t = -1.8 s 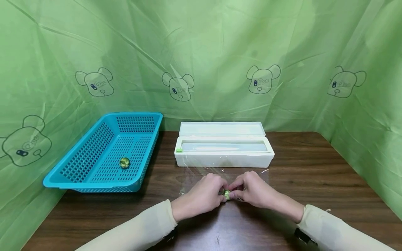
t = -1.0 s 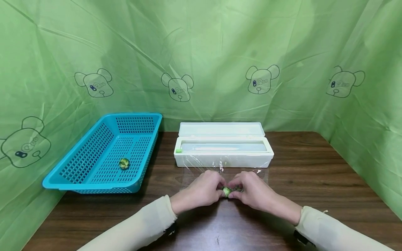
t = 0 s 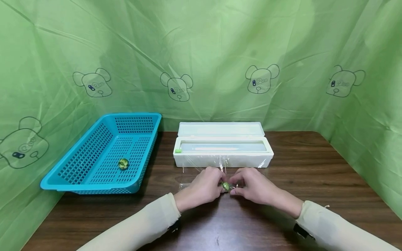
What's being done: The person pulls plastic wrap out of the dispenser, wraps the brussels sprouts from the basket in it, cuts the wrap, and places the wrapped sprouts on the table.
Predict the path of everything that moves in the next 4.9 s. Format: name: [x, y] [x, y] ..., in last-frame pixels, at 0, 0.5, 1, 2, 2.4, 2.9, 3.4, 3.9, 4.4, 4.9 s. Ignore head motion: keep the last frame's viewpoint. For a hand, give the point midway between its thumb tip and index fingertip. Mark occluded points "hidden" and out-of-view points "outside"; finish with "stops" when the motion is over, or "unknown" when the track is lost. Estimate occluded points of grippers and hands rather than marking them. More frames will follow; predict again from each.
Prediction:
brussels sprout: [225, 187] [225, 185] [223, 181] [223, 175] stops
left hand: [224, 190] [226, 187] [221, 182] [220, 178] [222, 177] [221, 176] [221, 176] [219, 174] [182, 150] [180, 149]
right hand: [228, 191] [226, 187] [225, 183] [226, 179] [227, 179] [227, 178] [225, 179] [225, 178] [202, 159] [180, 150]

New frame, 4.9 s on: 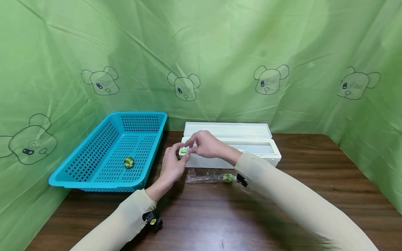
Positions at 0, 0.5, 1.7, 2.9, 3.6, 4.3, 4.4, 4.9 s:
green slide cutter: [184, 150] [182, 152] [185, 151] [204, 151] [214, 152] [238, 153] [243, 153] [268, 154]
right hand: [185, 150] [182, 151] [183, 153] [202, 154] [213, 154] [237, 155] [242, 155] [266, 156]

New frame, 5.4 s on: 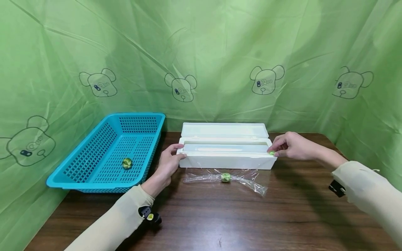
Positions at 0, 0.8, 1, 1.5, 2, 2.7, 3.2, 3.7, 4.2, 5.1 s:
left hand: [182, 151] [177, 149] [178, 158] [187, 161] [188, 162] [188, 162] [186, 163] [186, 169] [187, 176] [188, 183]
right hand: [271, 155] [276, 159] [278, 163] [270, 161] [269, 163] [267, 163] [263, 167] [265, 173] [265, 180] [265, 184]

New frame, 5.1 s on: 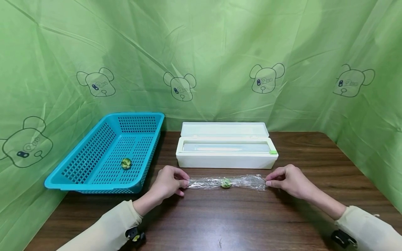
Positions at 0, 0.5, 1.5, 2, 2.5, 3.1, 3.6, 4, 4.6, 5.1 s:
brussels sprout: [225, 183] [226, 184] [226, 183] [224, 186] [225, 187] [223, 189] [222, 196] stops
sheet of clear plastic wrap: [225, 183] [226, 183] [226, 183] [224, 186] [225, 187] [225, 190] [224, 199] [228, 205] [228, 207] [224, 199]
left hand: [187, 184] [206, 177] [221, 187] [217, 190] [217, 188] [218, 189] [218, 192] [220, 194] [222, 194] [222, 196]
right hand: [266, 184] [250, 176] [229, 187] [229, 192] [230, 195] [229, 200] [227, 210] [237, 208] [234, 226] [229, 205]

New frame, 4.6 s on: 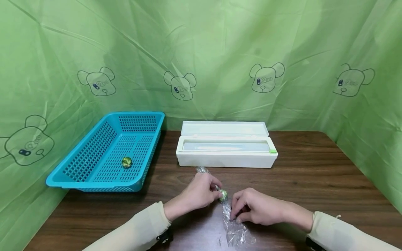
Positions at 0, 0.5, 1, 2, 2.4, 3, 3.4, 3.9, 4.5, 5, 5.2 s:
sheet of clear plastic wrap: [227, 206] [223, 198] [220, 186] [214, 184] [212, 185] [219, 182] [222, 182] [223, 180] [224, 184] [224, 189] [223, 190]
left hand: [221, 193] [221, 195] [220, 196] [221, 201] [222, 202] [224, 202] [223, 193] [223, 191] [224, 192] [223, 193] [219, 192]
right hand: [233, 224] [228, 203] [221, 187] [215, 184] [215, 188] [217, 179] [218, 176] [221, 174] [225, 183] [225, 193] [226, 197]

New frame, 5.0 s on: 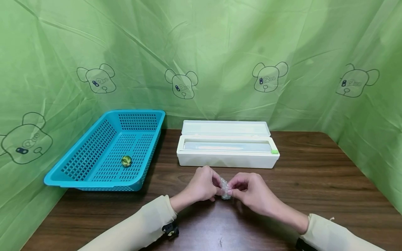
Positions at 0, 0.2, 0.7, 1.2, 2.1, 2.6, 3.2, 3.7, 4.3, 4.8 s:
left hand: [224, 194] [221, 192] [219, 192] [224, 192] [225, 194] [223, 185] [225, 194] stops
right hand: [226, 194] [227, 198] [228, 206] [228, 206] [227, 190] [227, 187] [225, 190] [225, 195] [226, 192] [227, 192]

